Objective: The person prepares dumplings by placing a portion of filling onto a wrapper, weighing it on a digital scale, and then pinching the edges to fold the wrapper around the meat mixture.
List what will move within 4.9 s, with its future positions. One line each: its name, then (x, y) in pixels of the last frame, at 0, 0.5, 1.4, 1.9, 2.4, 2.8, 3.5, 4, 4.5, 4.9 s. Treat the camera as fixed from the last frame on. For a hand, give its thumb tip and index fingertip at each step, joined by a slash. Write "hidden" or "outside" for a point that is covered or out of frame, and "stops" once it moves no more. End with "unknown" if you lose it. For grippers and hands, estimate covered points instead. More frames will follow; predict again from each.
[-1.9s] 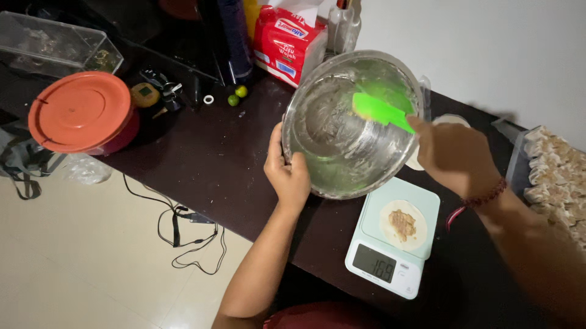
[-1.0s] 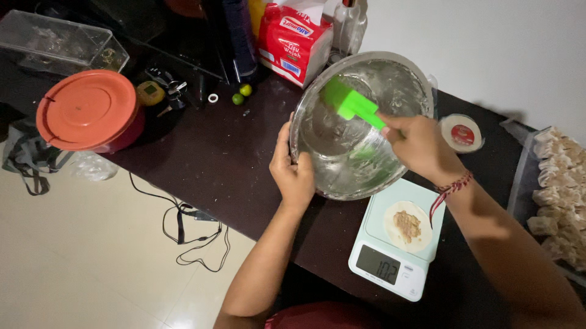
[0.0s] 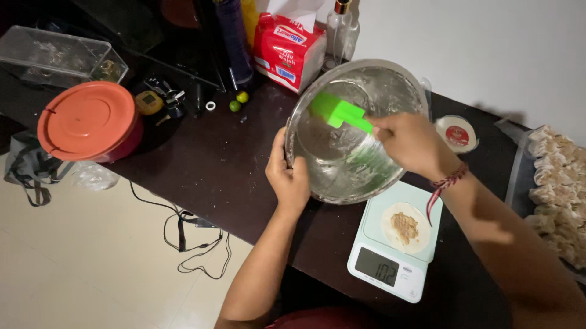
stainless steel mixing bowl: (357, 131) (351, 129) (344, 126) (346, 124) (337, 122) (338, 124) stops
green spatula: (350, 114) (338, 136) (364, 125) (351, 105) (365, 102) (366, 100) (382, 136) (365, 126) (378, 108) (356, 131)
left hand: (297, 156)/(286, 127) (290, 157)/(278, 128) (291, 162)/(275, 133) (290, 162)/(274, 134) (285, 162)/(265, 133) (284, 162)/(268, 135) (290, 161)/(279, 130) (290, 160)/(276, 132) (287, 160)/(273, 130) (285, 162)/(269, 133)
right hand: (374, 132)/(363, 122) (371, 153)/(355, 146) (396, 157)/(385, 140) (377, 135)/(362, 115) (392, 135)/(380, 113) (408, 123)/(386, 108) (429, 144)/(398, 134) (423, 138)/(384, 126) (426, 136)/(399, 117) (402, 154)/(381, 140)

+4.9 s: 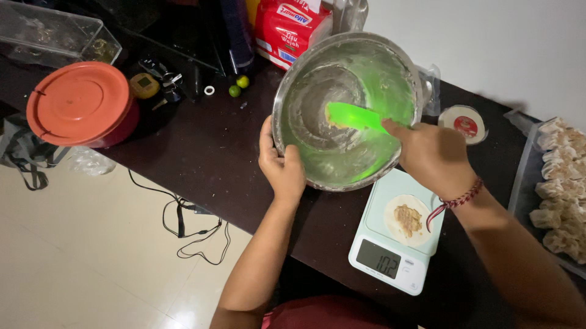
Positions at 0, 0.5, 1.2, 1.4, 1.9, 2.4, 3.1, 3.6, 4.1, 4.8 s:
green spatula: (363, 119) (342, 143) (359, 120) (373, 124) (424, 146) (457, 206) (455, 222) (439, 226) (447, 223) (463, 214)
round dumpling wrapper with filling: (408, 220) (408, 220) (408, 220) (408, 220) (408, 220) (408, 220) (411, 222) (418, 211) (424, 196) (438, 175)
left hand: (287, 150)/(271, 119) (294, 149)/(277, 118) (297, 145)/(272, 113) (300, 134)/(275, 104) (303, 135)/(271, 116) (394, 200)/(395, 193) (397, 207)/(393, 193) (396, 191)/(402, 191) (409, 177)/(410, 170) (414, 164)/(424, 160)
right hand: (410, 144)/(388, 129) (381, 163)/(360, 151) (398, 148)/(386, 132) (407, 155)/(394, 136) (453, 190)/(445, 170) (479, 261)/(476, 231) (470, 275)/(469, 250) (458, 275)/(454, 248) (464, 275)/(460, 249) (480, 258)/(486, 236)

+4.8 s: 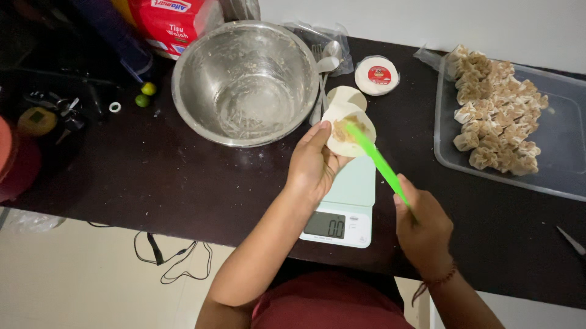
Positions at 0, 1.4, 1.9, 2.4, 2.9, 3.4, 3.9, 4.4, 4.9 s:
green spatula: (377, 160) (383, 161) (387, 158) (393, 156) (415, 158) (422, 136) (405, 107) (386, 113) (370, 123)
round dumpling wrapper with filling: (348, 130) (340, 122) (339, 124) (337, 125) (334, 125) (352, 149) (344, 164) (348, 172) (343, 179)
left hand: (326, 126)/(336, 119) (316, 122)/(326, 113) (315, 125)/(325, 113) (312, 121)/(326, 114) (308, 121)/(322, 113) (331, 135)/(344, 135) (334, 149)/(344, 152) (336, 162)/(345, 155) (323, 163)/(323, 151)
right hand: (401, 196)/(400, 174) (406, 208)/(408, 192) (412, 207)/(414, 189) (415, 208)/(419, 190) (428, 204)/(435, 183) (403, 189)/(403, 186) (380, 165)/(389, 161) (373, 169)/(382, 167) (368, 172)/(377, 171)

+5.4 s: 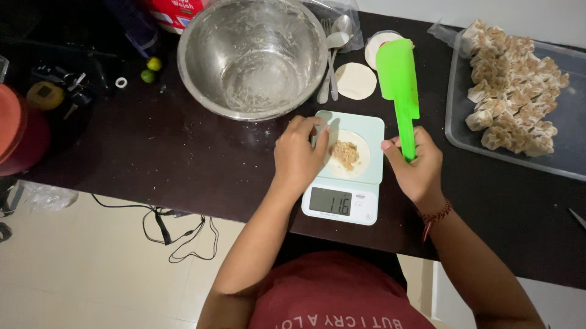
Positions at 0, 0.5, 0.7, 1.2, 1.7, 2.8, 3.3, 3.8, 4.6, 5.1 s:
green spatula: (401, 94) (399, 94) (397, 96) (384, 99) (382, 101) (371, 101) (400, 86) (433, 54) (262, 75) (262, 75)
round dumpling wrapper with filling: (346, 154) (346, 154) (346, 154) (346, 154) (348, 155) (352, 155) (359, 151) (362, 136) (277, 51) (309, 37)
left hand: (326, 129)/(320, 123) (324, 132)/(320, 130) (327, 138)/(320, 134) (333, 137)/(326, 133) (333, 137)/(327, 135) (343, 142)/(340, 134) (343, 134)/(349, 127) (347, 119)/(356, 120) (257, 54)/(269, 51) (287, 44)/(298, 40)
right hand: (388, 144)/(398, 147) (390, 142)/(398, 147) (387, 143)/(396, 148) (381, 146)/(392, 149) (380, 145)/(389, 148) (372, 146)/(380, 142) (383, 142)/(388, 144) (388, 117)/(400, 120) (318, 45)/(313, 50) (329, 58)/(335, 56)

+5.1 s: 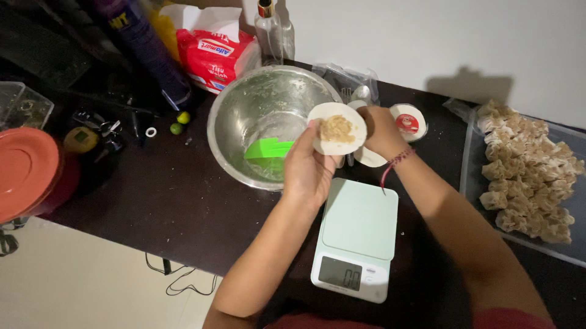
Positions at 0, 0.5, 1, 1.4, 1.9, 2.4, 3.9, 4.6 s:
round dumpling wrapper with filling: (336, 129) (355, 132) (346, 128) (345, 128) (327, 122) (381, 145) (390, 180) (385, 176)
metal fork: (348, 123) hidden hidden hidden (365, 136) (439, 126) (449, 212) (439, 220)
white plastic spoon: hidden hidden hidden hidden (357, 95) hidden (357, 161) (357, 161)
left hand: (314, 124)/(323, 121) (331, 127)/(345, 118) (323, 127)/(336, 115) (321, 126)/(334, 113) (300, 123)/(314, 111) (353, 137)/(370, 128) (365, 171)/(380, 167) (359, 169)/(375, 164)
right hand: (350, 129)/(355, 125) (348, 124)/(353, 123) (350, 117)/(351, 119) (350, 115)/(350, 118) (365, 103)/(367, 108) (447, 127)/(441, 126) (463, 210)/(438, 210) (436, 216)/(422, 214)

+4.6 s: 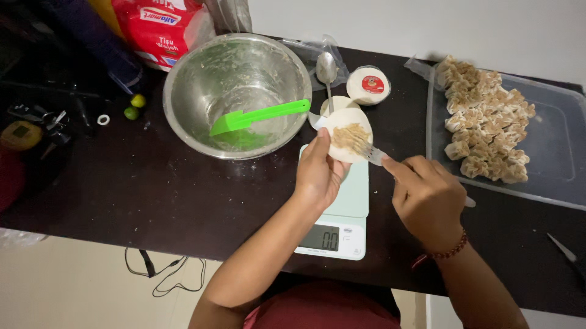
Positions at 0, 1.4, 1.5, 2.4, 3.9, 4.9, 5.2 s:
metal fork: (403, 170) (408, 160) (408, 160) (405, 158) (414, 162) (416, 178) (395, 176)
right hand: (398, 165)/(385, 165) (412, 157)/(389, 156) (414, 154)/(389, 154) (403, 155)/(392, 154) (423, 157)/(395, 153) (408, 174)/(395, 168) (390, 173)/(375, 170)

